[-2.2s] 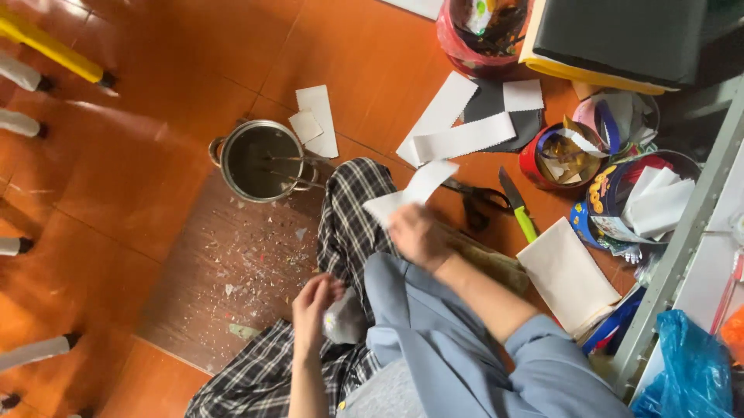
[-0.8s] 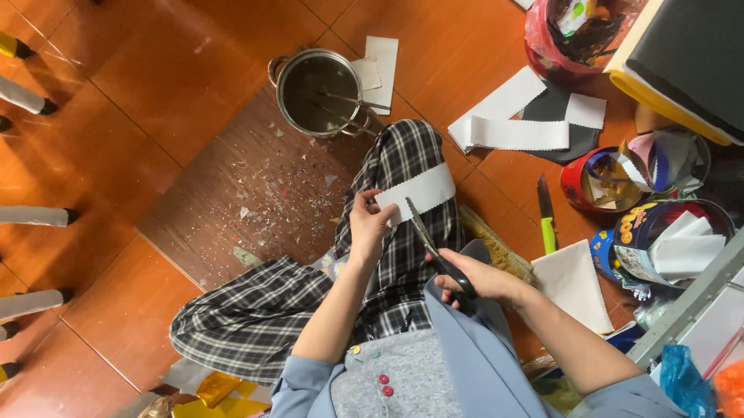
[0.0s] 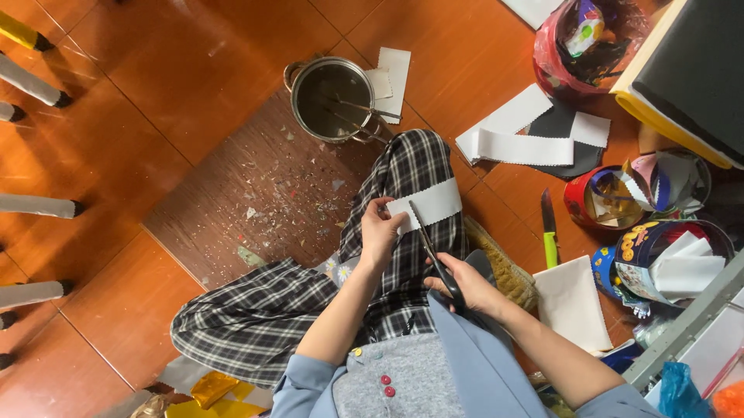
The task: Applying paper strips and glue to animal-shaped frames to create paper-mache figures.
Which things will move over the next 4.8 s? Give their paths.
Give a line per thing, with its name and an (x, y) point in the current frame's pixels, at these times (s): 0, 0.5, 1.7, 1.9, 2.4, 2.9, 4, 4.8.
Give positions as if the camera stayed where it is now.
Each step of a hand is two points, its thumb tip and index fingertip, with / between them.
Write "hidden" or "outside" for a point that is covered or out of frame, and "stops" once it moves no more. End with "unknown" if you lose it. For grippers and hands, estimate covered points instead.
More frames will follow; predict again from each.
white paper strip: (424, 206) (428, 201) (513, 171) stops
black scissors: (437, 260) (441, 254) (545, 200) stops
thin brown glue stick: (355, 125) (355, 125) (364, 84) (364, 110) (313, 137) (290, 206) (279, 206) (376, 73)
small white paper piece: hidden hidden (314, 211) (317, 204) (266, 204) (241, 197) (240, 203) (248, 226)
left hand: (408, 218)/(396, 202) (409, 213)/(397, 199) (300, 210)/(304, 202) (305, 202)/(305, 193) (254, 212)/(245, 195) (238, 211)/(219, 186) (231, 214)/(217, 193) (241, 237)/(233, 221)
right hand: (425, 283)/(426, 264) (430, 275)/(431, 258) (384, 108)/(374, 91) (367, 137)/(365, 118) (340, 151)/(333, 154) (327, 222)/(313, 215) (319, 218)/(306, 213) (282, 146)/(258, 139)

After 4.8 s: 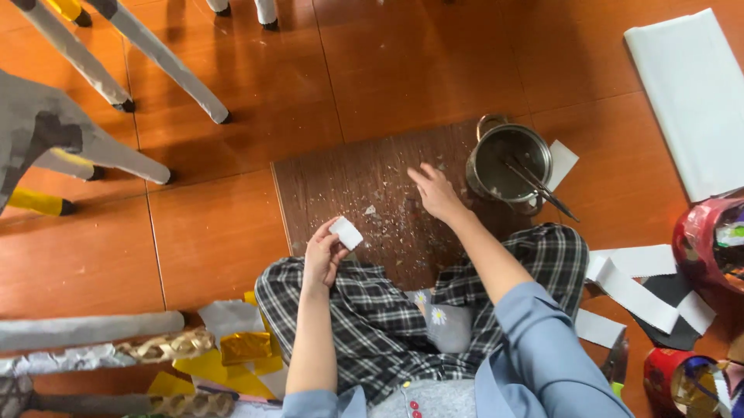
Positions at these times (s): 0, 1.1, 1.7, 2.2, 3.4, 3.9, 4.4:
white paper-mache horse with gold muzzle: outside outside outside outside outside hidden (572, 155)
small white paper piece: (346, 232) (344, 221) (387, 232) (406, 228) (394, 211) (441, 177) (462, 281)
left hand: (337, 239)/(335, 221) (334, 225)/(334, 208) (380, 236)/(379, 213) (398, 234)/(399, 215) outside outside outside
right hand: (420, 184)/(404, 167) (483, 187)/(496, 152) (446, 241)/(434, 206) (417, 227)/(413, 228) (400, 212)/(399, 210) (447, 173)/(438, 165) (465, 276)/(459, 279)

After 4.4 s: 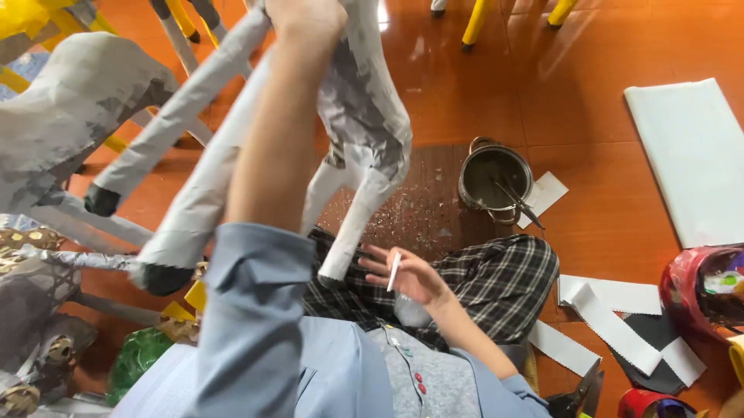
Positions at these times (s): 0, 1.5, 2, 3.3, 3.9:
white paper-mache horse with gold muzzle: (351, 104) (344, 161) (357, 162) (365, 163) (364, 163)
small white paper piece: (394, 271) (371, 290) (431, 270) (359, 243) (354, 239)
left hand: (364, 26)/(349, 18) (288, 253)/(285, 233) (348, 296)/(351, 270) (359, 234)/(348, 236) (348, 235)/(355, 228)
right hand: (396, 266)/(392, 269) (374, 289)/(369, 288) (433, 266)/(429, 272) (358, 242)/(364, 246) (357, 237)/(365, 240)

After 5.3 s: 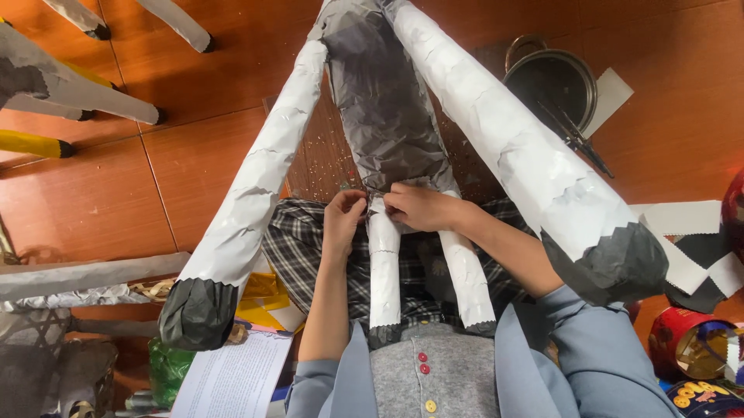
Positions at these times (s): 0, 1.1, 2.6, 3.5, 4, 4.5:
left hand: (364, 202)/(364, 194) (375, 202)/(370, 195) (372, 208)/(377, 193) (372, 210)/(374, 188) (348, 196)/(350, 180) (303, 193)/(308, 184)
right hand: (395, 215)/(397, 216) (394, 220)/(389, 212) (413, 202)/(402, 198) (432, 179)/(414, 151) (462, 173)/(441, 164) (462, 179)/(446, 167)

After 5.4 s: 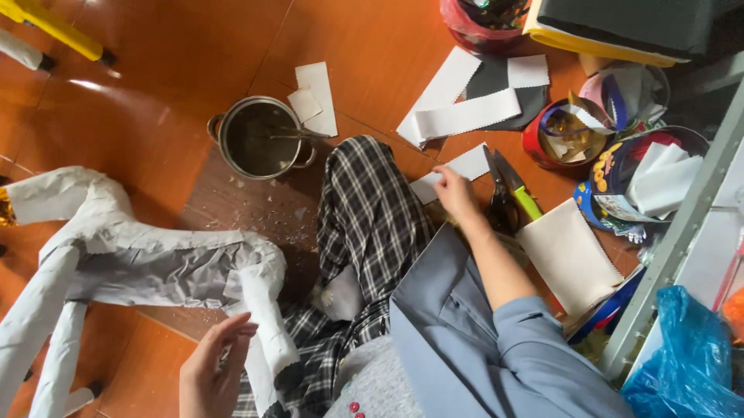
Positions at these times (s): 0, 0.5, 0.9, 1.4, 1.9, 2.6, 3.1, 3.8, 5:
white paper strip: (456, 171) (456, 171) (469, 171) (448, 161) (439, 158) (443, 146) (456, 154) (481, 150) (488, 161)
black scissors: (500, 197) (500, 197) (500, 197) (500, 197) (500, 197) (500, 197) (500, 197) (504, 195) (446, 215)
left hand: (249, 343)/(249, 319) (406, 215)/(411, 203) (426, 170)/(418, 158) (420, 169)/(418, 171) (414, 168)/(416, 170) (413, 165)/(411, 168) (420, 163)/(418, 161) (430, 163)/(427, 159) (434, 173)/(426, 165)
right hand: (439, 185)/(435, 169) (421, 166)/(423, 184) (416, 205)/(423, 180) (421, 184)/(429, 155) (468, 108)/(466, 77) (480, 60)/(479, 20) (487, 107)/(496, 65) (490, 213)/(509, 180) (421, 236)/(437, 210)

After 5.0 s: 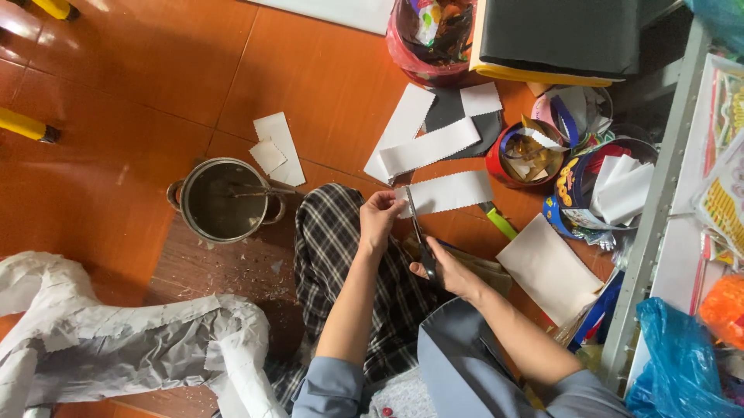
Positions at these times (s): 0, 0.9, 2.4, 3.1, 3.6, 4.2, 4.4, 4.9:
white paper strip: (446, 193) (405, 203) stops
black scissors: (423, 244) (418, 209) hidden hidden hidden (414, 252) stops
thin brown glue stick: (262, 194) (262, 194) (243, 161) (241, 160) (242, 175) (278, 242) (265, 237) (234, 277)
small white paper piece: hidden (391, 196) (238, 344) (282, 305) (261, 302) (239, 299) (209, 311) (194, 296)
left hand: (407, 203)/(398, 197) (396, 198)/(394, 192) (242, 345)/(240, 333) (272, 313)/(287, 299) (266, 316)/(289, 320) (249, 308)/(234, 289) (216, 315)/(180, 303) (195, 299)/(181, 292)
right hand: (403, 267)/(417, 238) (426, 208)/(421, 192) (257, 153)/(255, 151) (256, 158)/(257, 157) (260, 182)/(250, 171) (262, 230)/(260, 241) (262, 232)/(259, 244) (281, 270)/(267, 270)

